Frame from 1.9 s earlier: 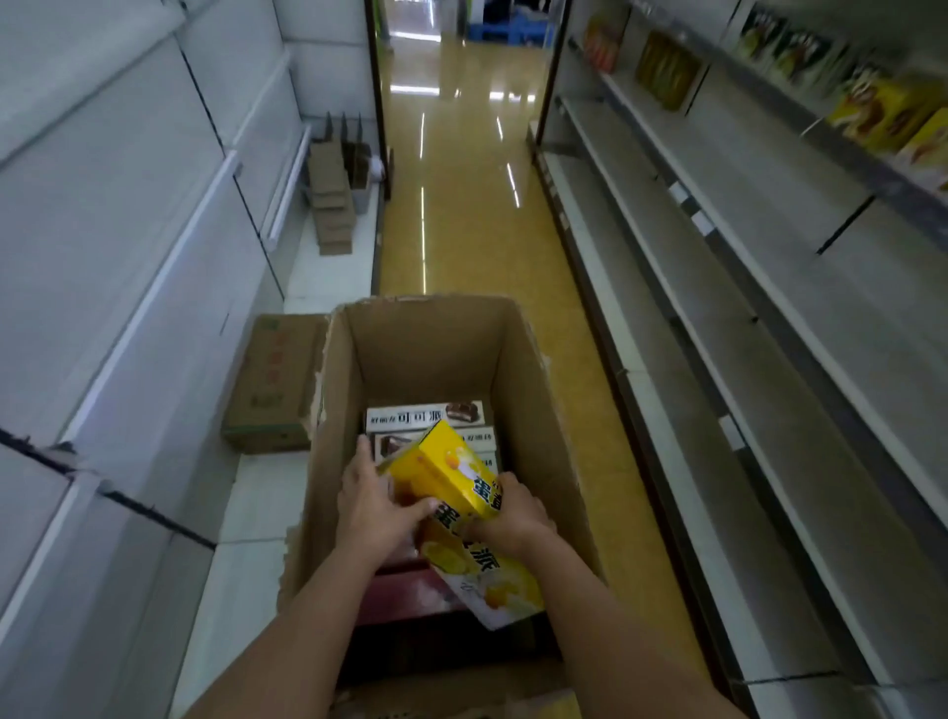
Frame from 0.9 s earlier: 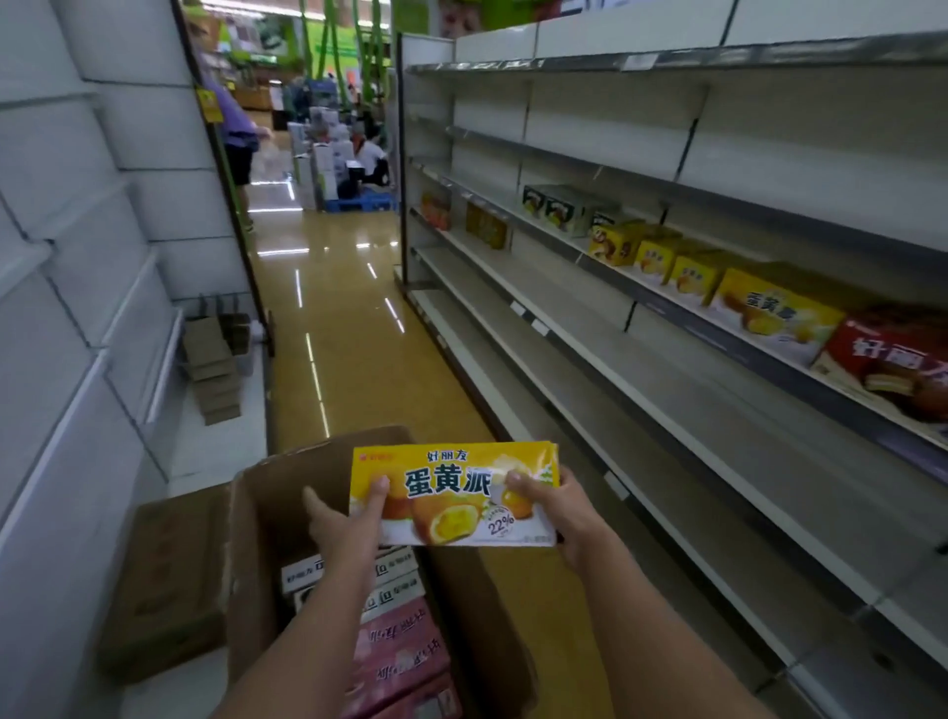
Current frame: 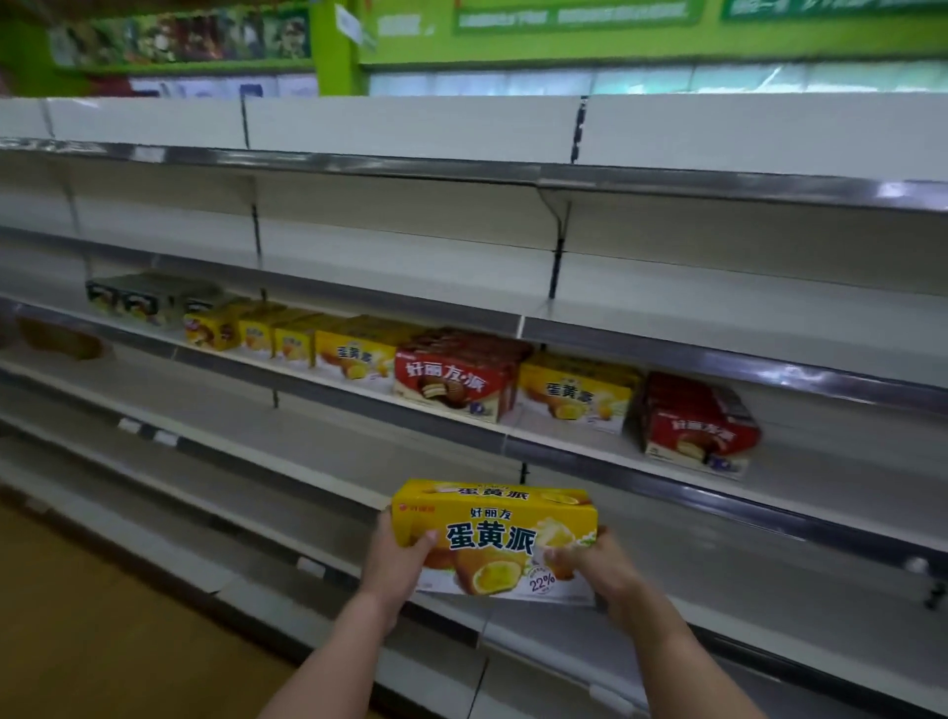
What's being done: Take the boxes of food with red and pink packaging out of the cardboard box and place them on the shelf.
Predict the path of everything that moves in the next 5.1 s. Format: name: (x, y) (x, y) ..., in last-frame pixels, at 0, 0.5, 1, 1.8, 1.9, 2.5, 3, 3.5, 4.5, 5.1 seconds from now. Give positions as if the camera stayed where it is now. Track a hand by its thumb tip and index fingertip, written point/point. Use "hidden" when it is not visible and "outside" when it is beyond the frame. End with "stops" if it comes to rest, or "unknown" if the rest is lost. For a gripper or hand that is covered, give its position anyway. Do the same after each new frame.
yellow egg-yolk pie box: (495, 543) (566, 477) (567, 418) (571, 411) stops
left hand: (437, 535)/(421, 513) (507, 472)/(500, 454) (523, 409)/(516, 394) (541, 416)/(516, 393) (545, 415)/(519, 392) (534, 418)/(524, 398) (515, 425)/(510, 415) (387, 560)/(373, 551) outside outside
right hand: (540, 573)/(558, 551) (604, 495)/(634, 484) (591, 429)/(617, 423) (590, 417)/(620, 415) (591, 416)/(625, 414) (588, 419)/(591, 424) (569, 435)/(582, 438) (481, 518)/(490, 498) outside outside

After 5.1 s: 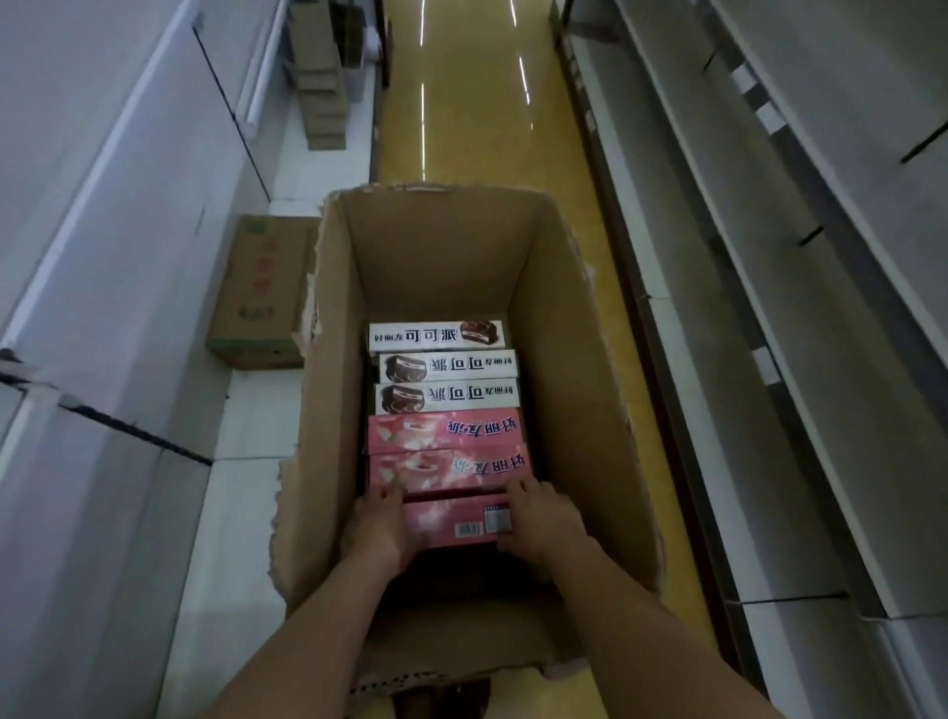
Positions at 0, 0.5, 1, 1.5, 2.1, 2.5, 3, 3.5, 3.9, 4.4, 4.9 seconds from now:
pink strawberry pie box: (455, 520) (446, 525) (447, 512) (473, 472) (622, 381) (601, 374) outside outside hidden hidden hidden
left hand: (430, 533)/(403, 474) (411, 569)/(412, 517) (426, 525)/(422, 456) (435, 428)/(394, 422) (590, 311)/(511, 316) (545, 355)/(548, 321) (744, 299)/(666, 279) outside unknown
right hand: (497, 541)/(506, 482) (465, 538)/(463, 486) (465, 528)/(467, 482) (500, 492)/(492, 461) (543, 389)/(588, 347) (629, 280)/(609, 318) outside outside unknown

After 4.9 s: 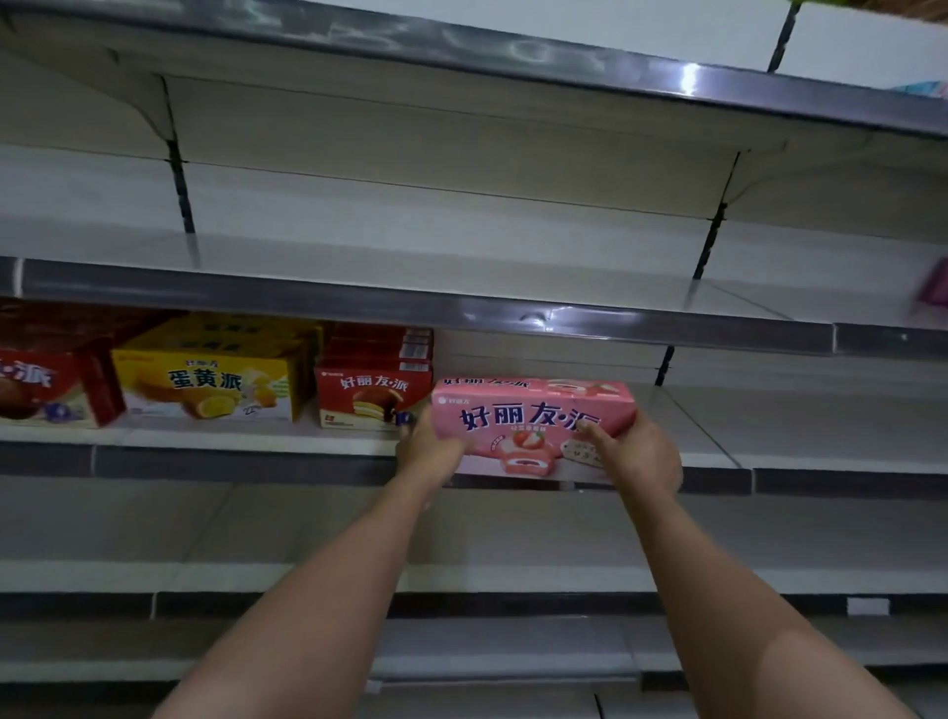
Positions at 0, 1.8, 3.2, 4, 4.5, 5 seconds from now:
pink strawberry pie box: (530, 430) (494, 362) (493, 344) stops
left hand: (473, 446)/(455, 406) (479, 379)/(467, 362) outside unknown
right hand: (577, 419)/(615, 422) (534, 369)/(551, 365) (332, 686)/(338, 612) unknown

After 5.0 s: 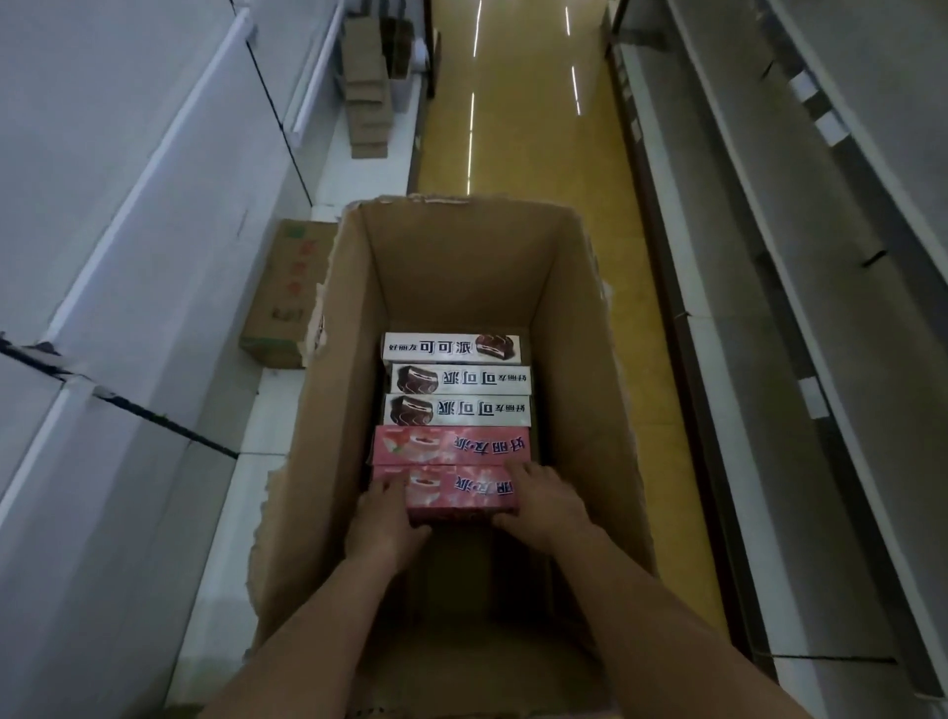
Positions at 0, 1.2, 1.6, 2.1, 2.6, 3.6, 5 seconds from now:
pink strawberry pie box: (452, 489) (453, 506) (474, 477) (499, 400) (588, 410) outside hidden
left hand: (428, 521)/(407, 467) (405, 548)/(417, 500) (425, 475)/(366, 399) (503, 355)/(499, 388) (539, 326)/(572, 372) outside unknown
right hand: (492, 514)/(504, 455) (460, 511)/(454, 473) (465, 492)/(489, 449) (555, 386)/(555, 384) (638, 312)/(638, 335) outside unknown

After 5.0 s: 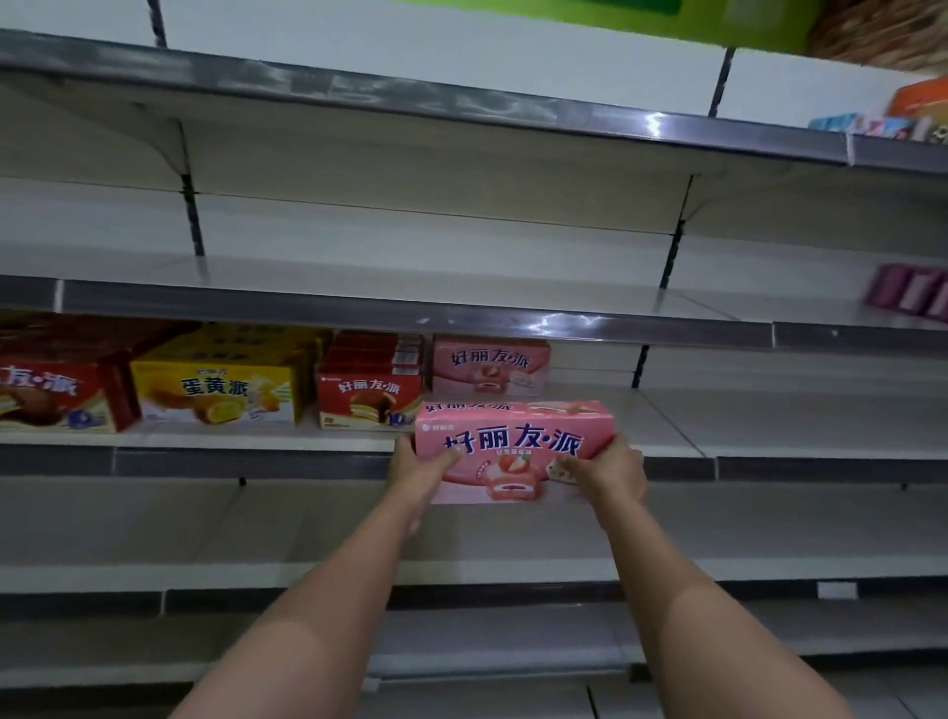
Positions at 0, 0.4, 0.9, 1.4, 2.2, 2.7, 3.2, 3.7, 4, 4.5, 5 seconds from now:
pink strawberry pie box: (512, 452) (518, 399) (503, 394) (496, 381) (496, 377) (486, 377) stops
left hand: (461, 452)/(432, 439) (480, 400)/(452, 392) (474, 390)/(426, 385) (488, 383)/(441, 369) (481, 389)/(462, 386) (364, 501)/(349, 505) outside unknown
right hand: (552, 454)/(592, 449) (553, 394)/(581, 396) (532, 393)/(540, 393) (531, 385)/(534, 384) (523, 389)/(523, 388) (428, 465)/(429, 455) outside unknown

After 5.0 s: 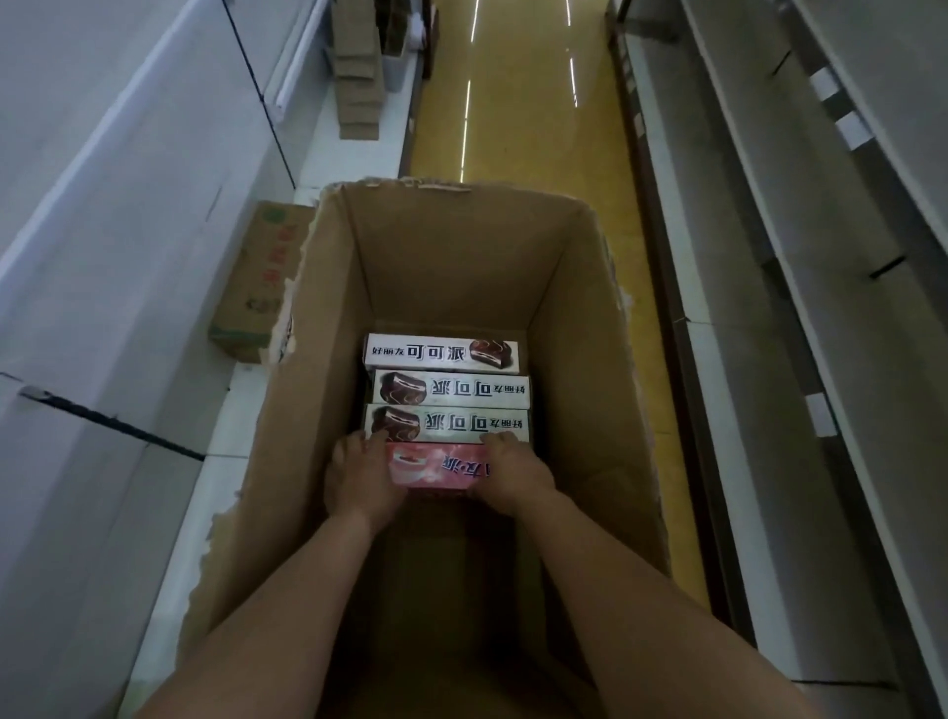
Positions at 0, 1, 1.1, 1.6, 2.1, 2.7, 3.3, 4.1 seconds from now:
pink strawberry pie box: (438, 467) (451, 477) (467, 474) (579, 443) (808, 548) outside hidden hidden
left hand: (410, 471)/(386, 429) (439, 499)/(442, 442) (429, 470)/(434, 395) (568, 376)/(569, 427) (842, 392)/(893, 514) unknown
right hand: (466, 487)/(483, 435) (440, 513)/(457, 445) (455, 502)/(474, 444) (661, 477)/(627, 474) outside/(940, 419) outside unknown

